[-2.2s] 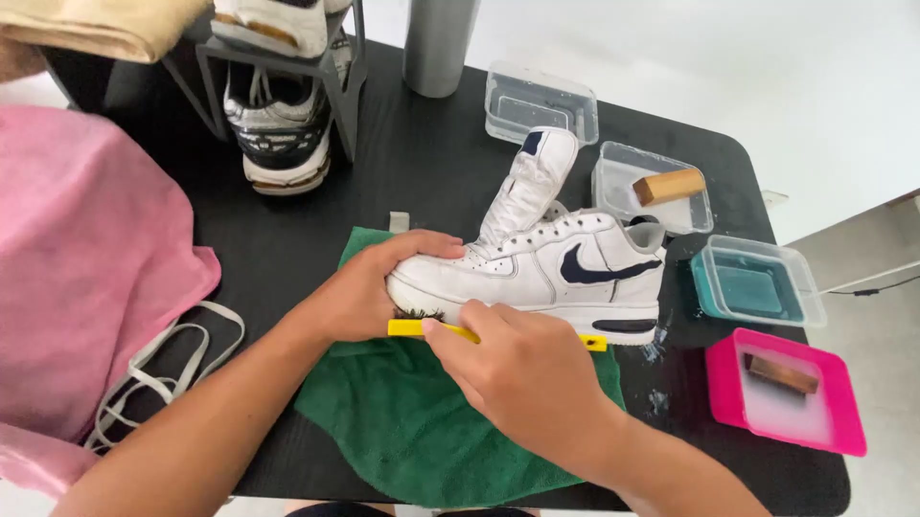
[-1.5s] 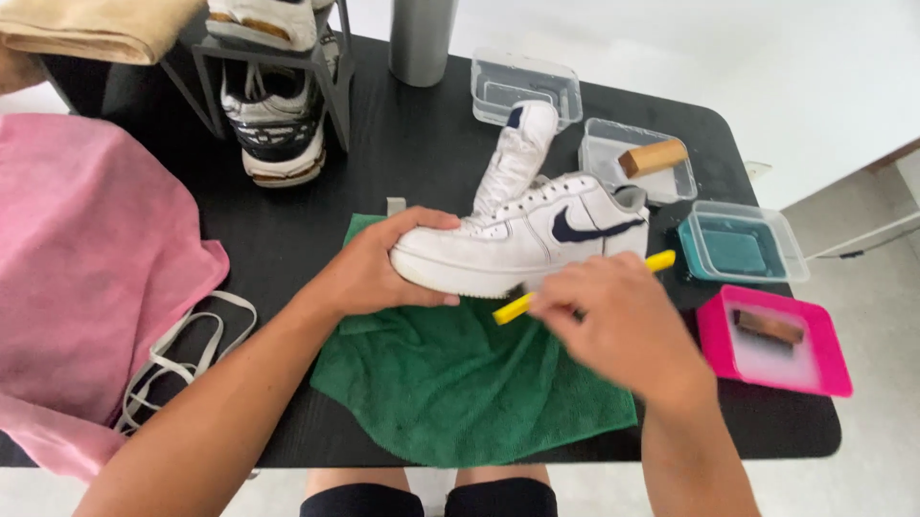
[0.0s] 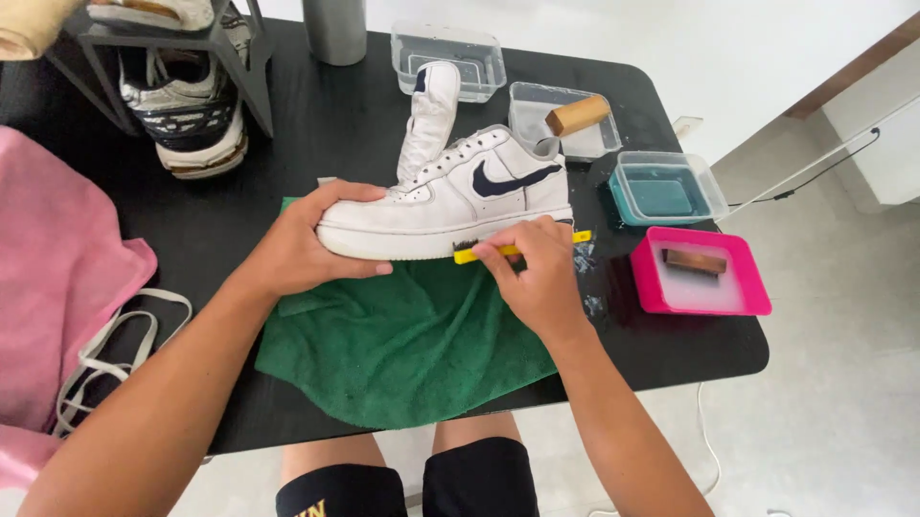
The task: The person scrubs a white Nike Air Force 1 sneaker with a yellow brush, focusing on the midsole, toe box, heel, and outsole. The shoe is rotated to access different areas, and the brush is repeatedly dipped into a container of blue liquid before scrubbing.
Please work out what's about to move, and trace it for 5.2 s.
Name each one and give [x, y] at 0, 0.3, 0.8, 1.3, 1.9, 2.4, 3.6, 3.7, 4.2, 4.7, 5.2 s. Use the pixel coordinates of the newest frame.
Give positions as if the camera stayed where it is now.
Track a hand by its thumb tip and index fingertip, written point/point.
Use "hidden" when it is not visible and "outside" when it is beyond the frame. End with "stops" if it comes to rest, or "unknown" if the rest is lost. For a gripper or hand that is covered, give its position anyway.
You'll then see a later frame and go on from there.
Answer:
yellow brush: [522, 247] [549, 233] [535, 227] [516, 238] [575, 217] [542, 224] [511, 256] [535, 243] [628, 196] [568, 148] [562, 154]
left hand: [388, 272]/[382, 196] [392, 274]/[384, 199] [391, 272]/[382, 197] [389, 273]/[382, 195] [389, 269]/[380, 195] [387, 264]/[382, 192] [389, 269]/[387, 201] [388, 269]/[386, 202] [369, 262]/[369, 193] [348, 264]/[354, 201] [356, 271]/[359, 201]
right hand: [471, 244]/[487, 247] [491, 229]/[508, 237] [476, 226]/[495, 234] [456, 242]/[482, 244] [516, 212]/[538, 224] [492, 224]/[503, 229] [486, 252]/[486, 253] [513, 242]/[510, 240] [629, 199]/[624, 163] [576, 165]/[560, 133] [559, 160]/[561, 127]

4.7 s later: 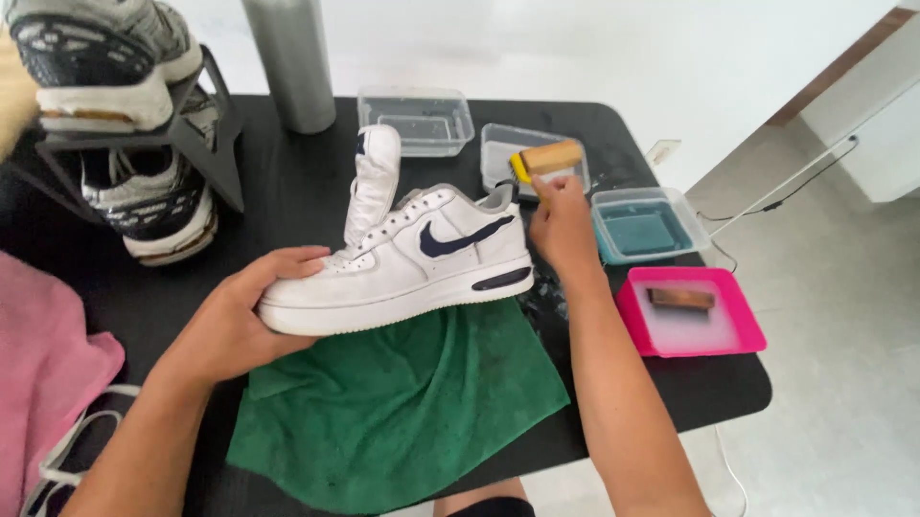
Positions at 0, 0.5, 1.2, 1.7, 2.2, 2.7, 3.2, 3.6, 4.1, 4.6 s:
white Nike sneaker: [405, 267] [405, 270] [398, 268] [401, 264] [400, 260] stops
yellow brush: [540, 192] [534, 200] [548, 193] [546, 183] [545, 188] [513, 238] [480, 324] [437, 344] [433, 337] [481, 322]
left hand: [316, 337]/[317, 274] [324, 345]/[322, 274] [316, 343]/[314, 270] [322, 341]/[319, 265] [321, 315]/[320, 256] [319, 307]/[315, 250] [324, 313]/[314, 251] [325, 315]/[314, 251] stops
right hand: [550, 209]/[531, 179] [532, 206]/[530, 174] [549, 192]/[545, 180] [551, 196]/[546, 180] [552, 204]/[548, 185] [523, 252]/[521, 254] [480, 342]/[482, 296] [413, 345]/[405, 346] [424, 327]/[429, 362] [470, 304]/[476, 326]

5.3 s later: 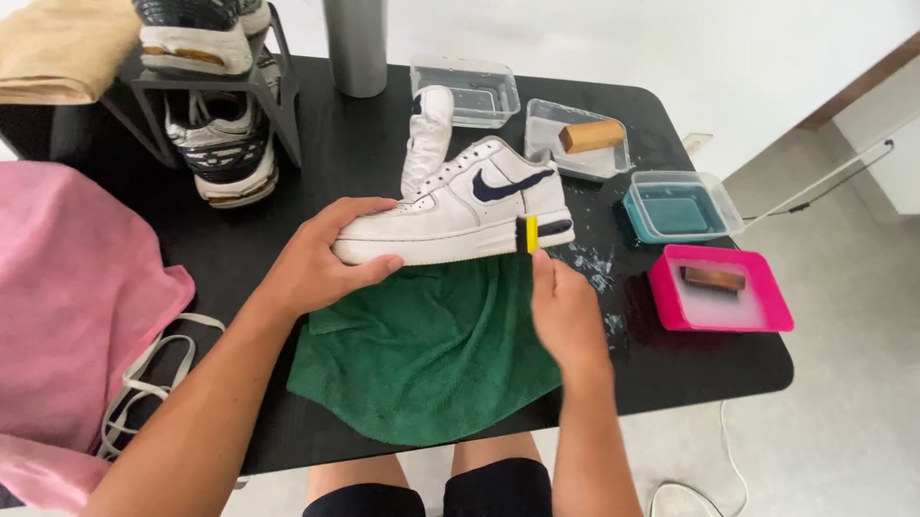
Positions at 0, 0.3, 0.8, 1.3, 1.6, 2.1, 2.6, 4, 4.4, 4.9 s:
yellow brush: [543, 277] [542, 277] [505, 298] [514, 293] [493, 301] [525, 279] [541, 273] [577, 205] [580, 202] [549, 216]
left hand: [399, 265]/[393, 203] [403, 265]/[396, 204] [406, 266]/[401, 206] [407, 266]/[403, 204] [406, 264]/[401, 204] [407, 265]/[405, 207] [407, 266]/[404, 211] [412, 271]/[409, 211] [409, 262]/[407, 210] [412, 269]/[411, 216]
right hand: [540, 259]/[535, 295] [538, 252]/[532, 297] [492, 273]/[489, 318] [509, 256]/[500, 310] [483, 270]/[474, 319] [518, 255]/[511, 298] [531, 250]/[517, 280] [534, 196]/[564, 217] [540, 189]/[567, 212] [506, 204]/[532, 233]

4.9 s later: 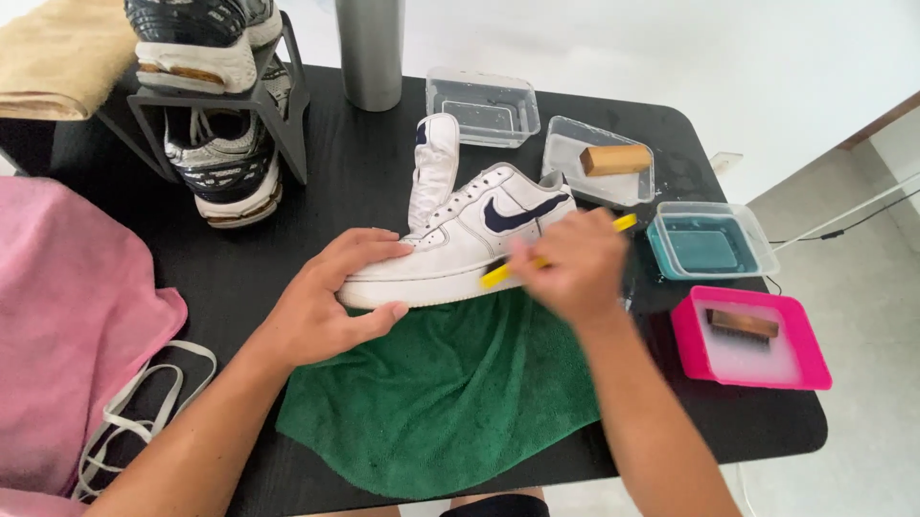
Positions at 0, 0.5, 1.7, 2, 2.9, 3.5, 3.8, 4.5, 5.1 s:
yellow brush: [559, 251] [536, 260] [556, 259] [606, 236] [627, 246] [600, 267] [519, 281] [419, 288] [459, 309]
left hand: [405, 309]/[407, 250] [405, 307]/[405, 249] [408, 313]/[416, 252] [402, 301]/[413, 249] [388, 281]/[393, 248] [387, 289]/[372, 225] [385, 298]/[372, 226] [379, 312]/[380, 231] [386, 327]/[385, 226]
right hand: [512, 236]/[540, 268] [495, 248]/[523, 282] [510, 243]/[537, 278] [564, 215]/[591, 248] [587, 235]/[594, 229] [554, 273]/[556, 269] [476, 282]/[477, 292] [364, 295]/[380, 309] [401, 306]/[414, 326]

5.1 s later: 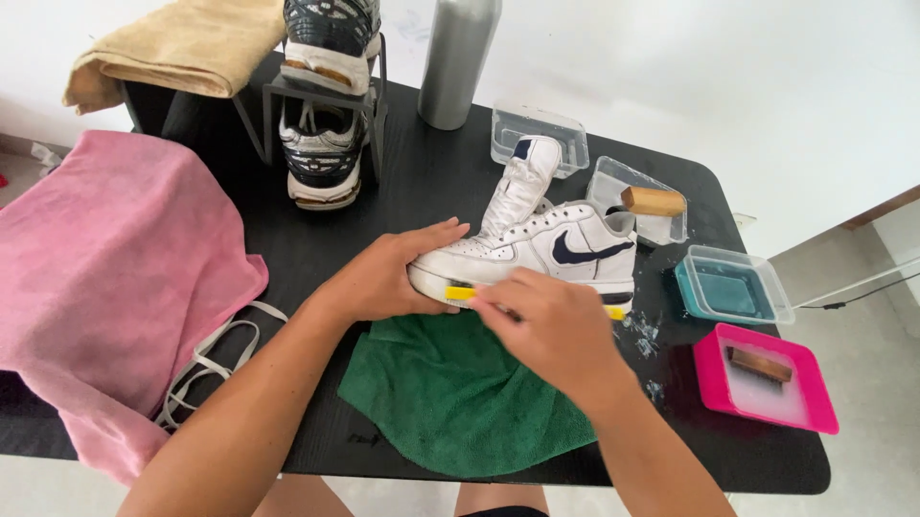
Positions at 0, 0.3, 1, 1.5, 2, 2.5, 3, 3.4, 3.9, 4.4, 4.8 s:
yellow brush: [533, 303] [509, 298] [525, 296] [608, 312] [689, 259] [641, 230] [639, 222] [642, 224] [650, 222] [657, 217] [641, 234]
left hand: [458, 314]/[467, 226] [456, 309]/[465, 225] [456, 309]/[468, 227] [458, 303]/[478, 233] [456, 304]/[480, 234] [448, 311]/[475, 240] [442, 310]/[465, 239] [440, 311]/[461, 238] [449, 311]/[472, 241] [458, 304]/[478, 232] [459, 305]/[479, 229]
right hand: [481, 295]/[491, 313] [459, 292]/[466, 308] [480, 289]/[483, 304] [558, 303]/[564, 305] [685, 240]/[686, 235] [638, 231]/[639, 218] [636, 223]/[631, 210] [654, 237]/[645, 224] [660, 237]/[647, 227] [660, 240]/[659, 223] [642, 256]/[643, 244]

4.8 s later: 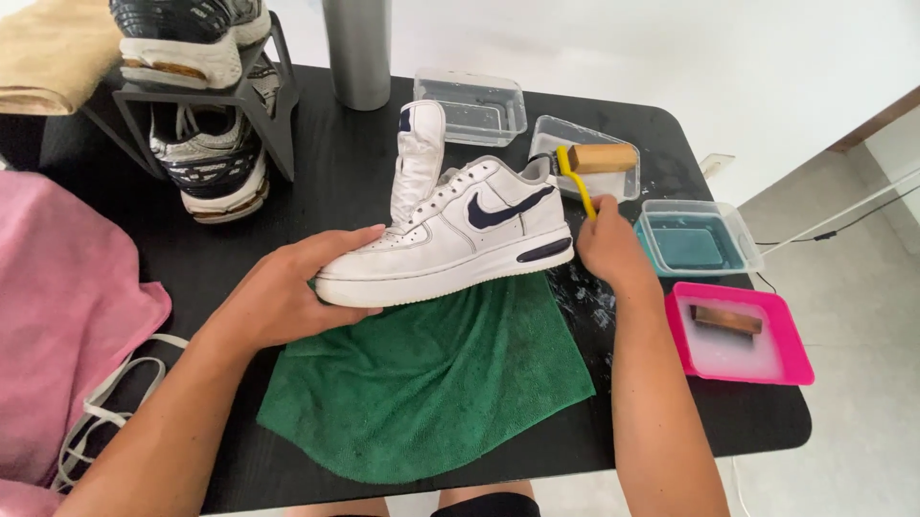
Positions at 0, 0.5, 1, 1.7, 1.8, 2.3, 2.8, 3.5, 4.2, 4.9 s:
yellow brush: [586, 200] [595, 181] [509, 275] [450, 294] [409, 298] [409, 302] [439, 303] [466, 303] [469, 311] [510, 291]
right hand: [588, 224]/[591, 209] [617, 177]/[597, 206] [503, 277]/[539, 280] [417, 292]/[492, 322] [379, 297]/[454, 321] [374, 296]/[460, 330] [412, 304]/[474, 333] [442, 306]/[503, 332] [434, 315]/[505, 347] [502, 284]/[536, 319]

